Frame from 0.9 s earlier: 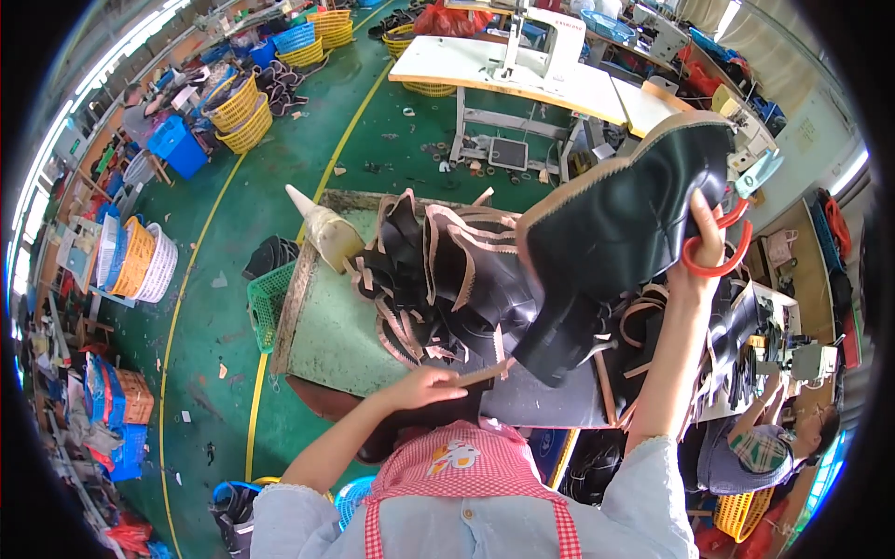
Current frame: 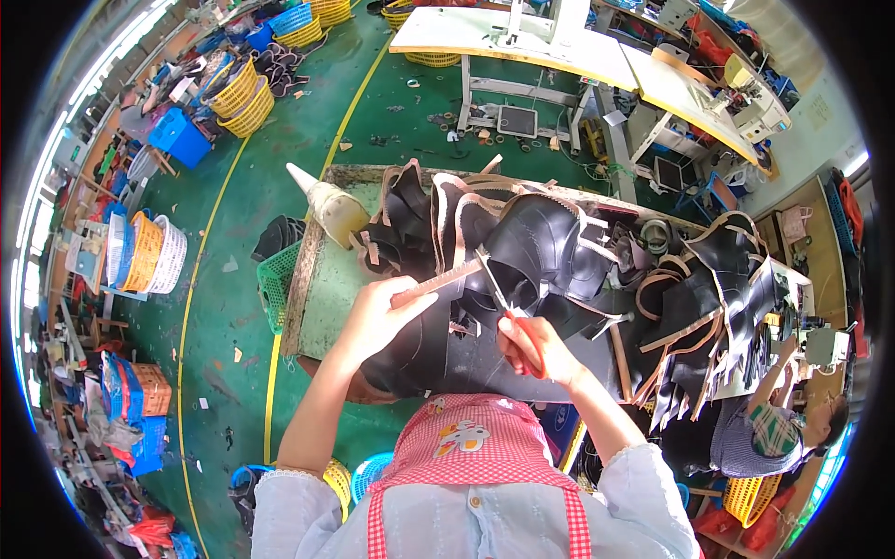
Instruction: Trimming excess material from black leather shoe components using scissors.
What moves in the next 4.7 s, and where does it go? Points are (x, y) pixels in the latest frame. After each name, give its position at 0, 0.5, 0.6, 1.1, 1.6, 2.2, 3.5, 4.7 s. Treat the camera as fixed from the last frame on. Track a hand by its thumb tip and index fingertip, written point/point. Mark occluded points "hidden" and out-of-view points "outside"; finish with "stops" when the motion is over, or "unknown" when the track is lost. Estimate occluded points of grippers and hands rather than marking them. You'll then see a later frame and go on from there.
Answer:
red-handled scissors: (512, 321) (585, 404) (603, 387) (623, 335) (623, 335) (623, 335) hidden hidden
black leather shoe upper with tan trim: (413, 342) (485, 215) (550, 234) (520, 283) hidden hidden hidden hidden
stack of black leather shoe uppers: (454, 245) (454, 245) (454, 245) (454, 245) (526, 237) (488, 247) (472, 244) (424, 351)
left hand: (428, 299)/(414, 304) (511, 137)/(495, 136) (633, 169)/(616, 154) (544, 259)/(544, 237) (505, 151)/(485, 161) (512, 206)/(500, 208) (426, 250)/(449, 257) (357, 459)/(370, 445)
right hand: (504, 326)/(507, 350) (578, 392)/(588, 397) (598, 382)/(607, 385) (606, 327)/(593, 338) (547, 254)/(567, 240) (534, 304)/(535, 281) (541, 235)/(550, 217) (448, 410)/(429, 381)

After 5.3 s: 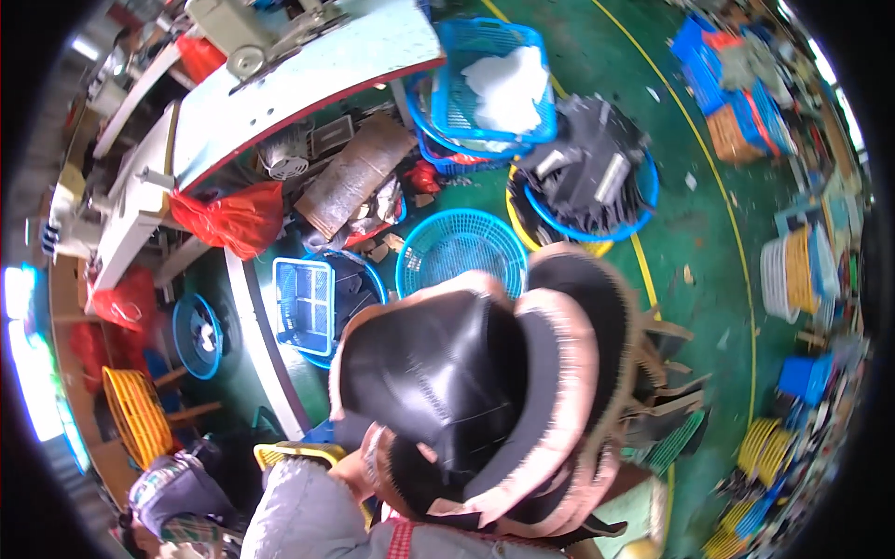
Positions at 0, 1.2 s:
stack of black leather shoe uppers: (482, 398) (463, 270)
right hand: (539, 448)/(571, 420) (550, 279)/(558, 293)

